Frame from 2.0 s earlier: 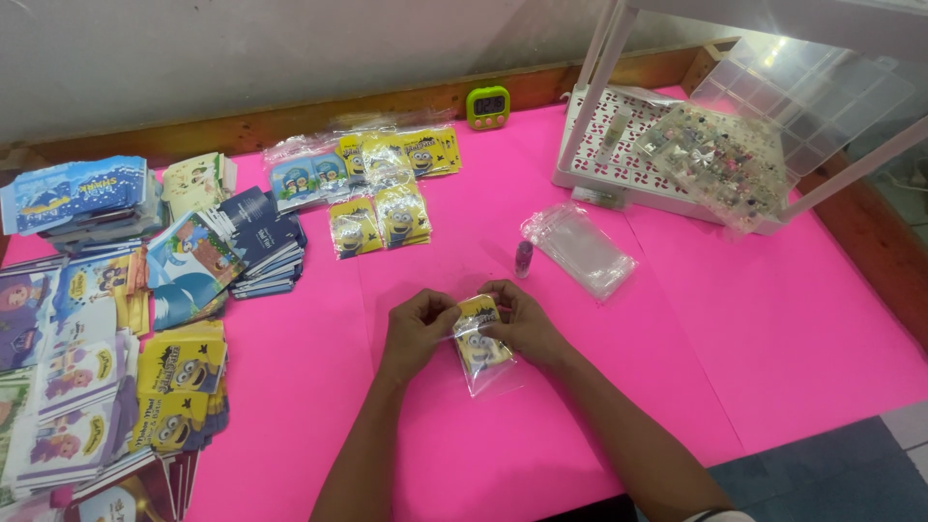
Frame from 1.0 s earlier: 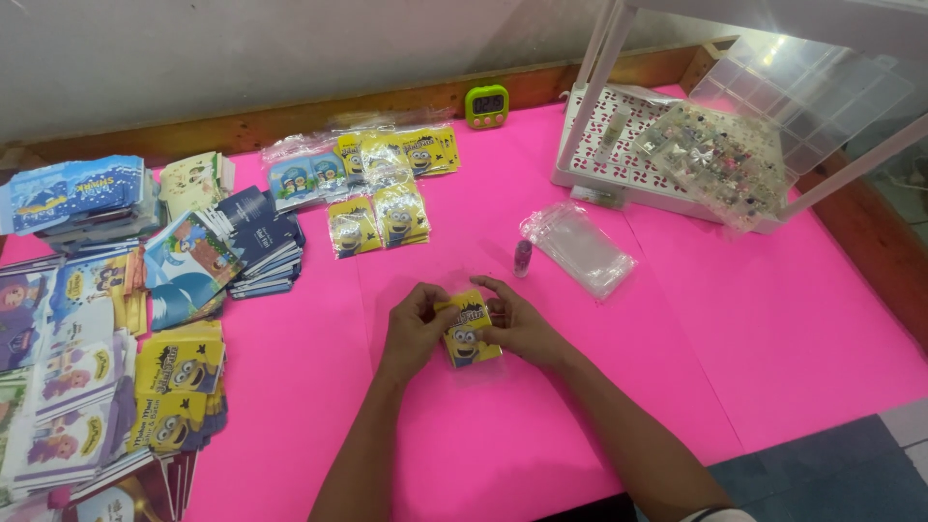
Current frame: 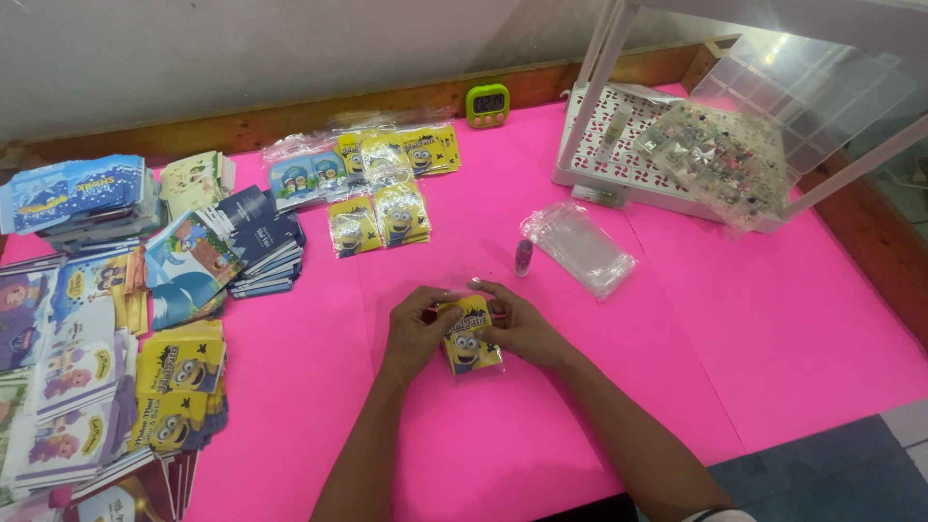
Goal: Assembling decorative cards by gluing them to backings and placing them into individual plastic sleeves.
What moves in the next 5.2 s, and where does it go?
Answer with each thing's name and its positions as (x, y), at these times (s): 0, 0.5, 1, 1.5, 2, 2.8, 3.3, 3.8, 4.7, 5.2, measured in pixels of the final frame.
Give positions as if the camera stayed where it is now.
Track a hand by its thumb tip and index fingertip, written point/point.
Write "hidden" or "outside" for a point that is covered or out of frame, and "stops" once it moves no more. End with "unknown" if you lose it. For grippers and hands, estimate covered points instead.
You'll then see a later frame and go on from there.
yellow Minion card in clear plastic sleeve: (471, 336) (474, 346) (473, 349) (475, 353) (473, 339) (341, 224) (350, 220) stops
yellow Minion envelope card with white back: (167, 422) (167, 422) (167, 422) (167, 422) (167, 422) (167, 422) (167, 422) (167, 422) (166, 413) (189, 391)
left hand: (464, 312)/(460, 299) (465, 313)/(459, 308) (466, 318)/(461, 306) (469, 325)/(467, 316) (460, 307)/(462, 295) (331, 238)/(279, 221) (341, 227)/(318, 206) (323, 230)/(311, 220) (216, 348)/(200, 334) (236, 335)/(223, 328)

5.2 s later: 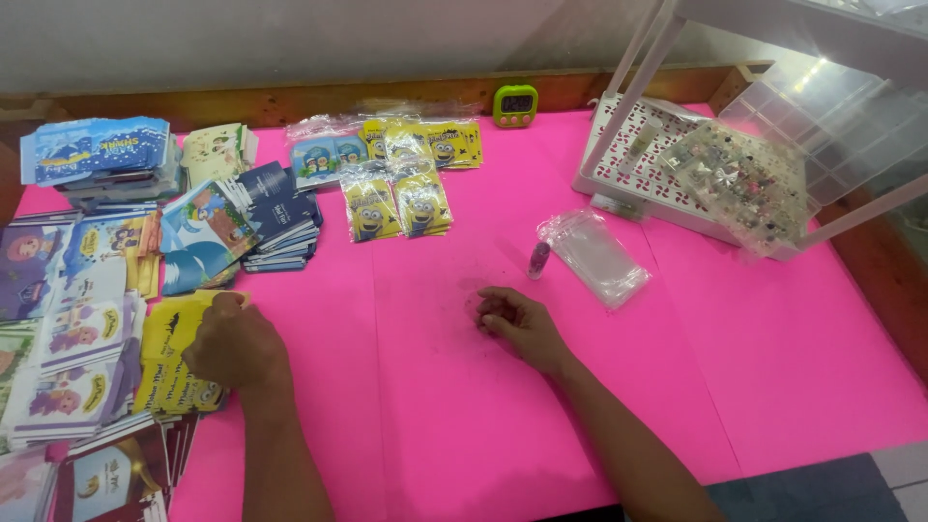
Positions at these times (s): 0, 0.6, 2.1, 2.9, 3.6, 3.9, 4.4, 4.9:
yellow Minion envelope card with white back: (196, 362) (294, 304) (440, 354) (440, 347) (454, 348) stops
purple glue stick: (538, 260) (538, 260) (541, 263) (497, 282) (508, 289) (498, 292) (483, 294) (480, 297)
left hand: (244, 311)/(233, 304) (352, 277)/(325, 285) (441, 297)/(448, 298) (436, 319)/(442, 311) (460, 329)/(470, 303) (459, 332)/(467, 291) stops
right hand: (486, 320)/(479, 295) (486, 321)/(479, 296) (525, 281)/(579, 240) (505, 298)/(512, 273) (512, 295)/(536, 264) (496, 297)/(513, 275) (483, 303)/(489, 279) (479, 303)/(480, 277)

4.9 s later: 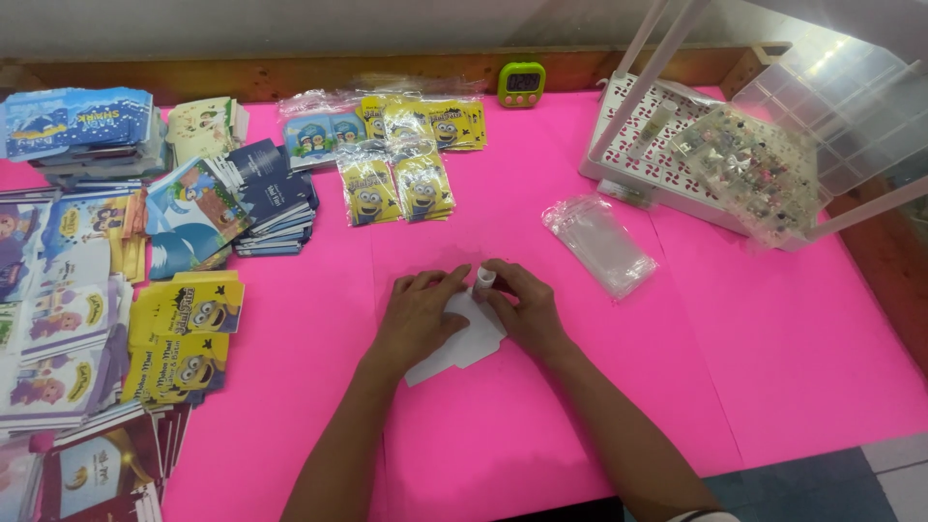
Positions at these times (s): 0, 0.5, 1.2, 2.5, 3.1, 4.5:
purple glue stick: (483, 283) (493, 297) (500, 312) (450, 282) (452, 280) (527, 256)
left hand: (461, 317)/(468, 269) (461, 319)/(468, 273) (463, 317)/(468, 274) (454, 343)/(438, 253) (453, 343)/(440, 256) (456, 332)/(444, 292)
right hand: (482, 290)/(484, 262) (488, 305)/(494, 279) (491, 320)/(500, 300) (442, 291)/(453, 264) (447, 287)/(451, 262) (516, 267)/(529, 251)

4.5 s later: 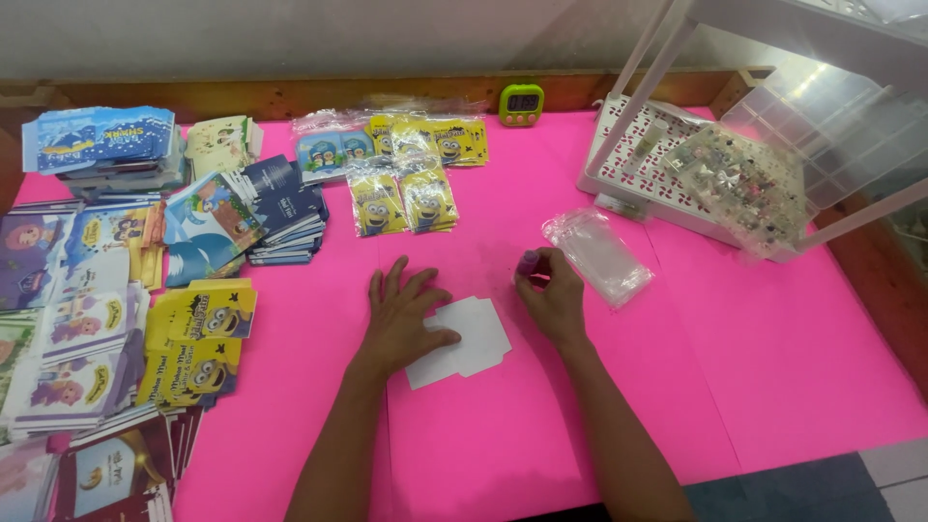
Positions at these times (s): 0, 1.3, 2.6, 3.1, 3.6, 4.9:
left hand: (460, 338)/(448, 301) (452, 329)/(460, 309) (457, 330)/(467, 313) (454, 328)/(461, 316) (446, 332)/(449, 320) (442, 349)/(425, 317)
right hand: (517, 276)/(530, 260) (535, 309)/(532, 300) (494, 317)/(479, 309) (491, 327)/(483, 310) (492, 343)/(482, 309) (493, 355)/(480, 310)

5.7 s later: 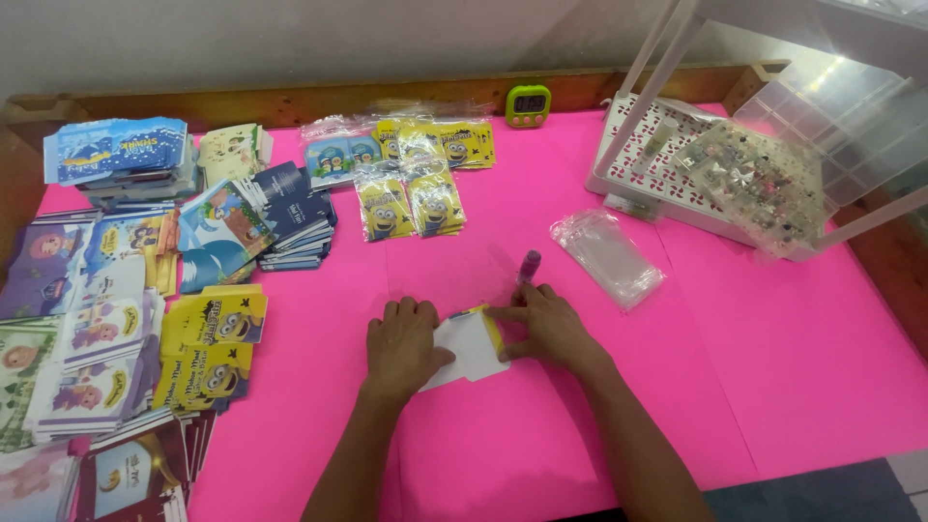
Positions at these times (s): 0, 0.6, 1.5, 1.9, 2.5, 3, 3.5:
yellow Minion envelope card with white back: (461, 347) (477, 344) (482, 347) (482, 346) (480, 344) (478, 344) (460, 288)
left hand: (444, 355)/(431, 327) (436, 294)/(441, 286) (463, 348)/(475, 328) (470, 374)/(489, 326) (453, 323)/(456, 304) (465, 328)/(457, 315) (442, 294)/(444, 294)
right hand: (502, 360)/(489, 315) (502, 360)/(489, 315) (508, 333)/(491, 308) (494, 350)/(487, 311) (496, 348)/(487, 309) (493, 352)/(492, 306) (497, 329)/(497, 304)

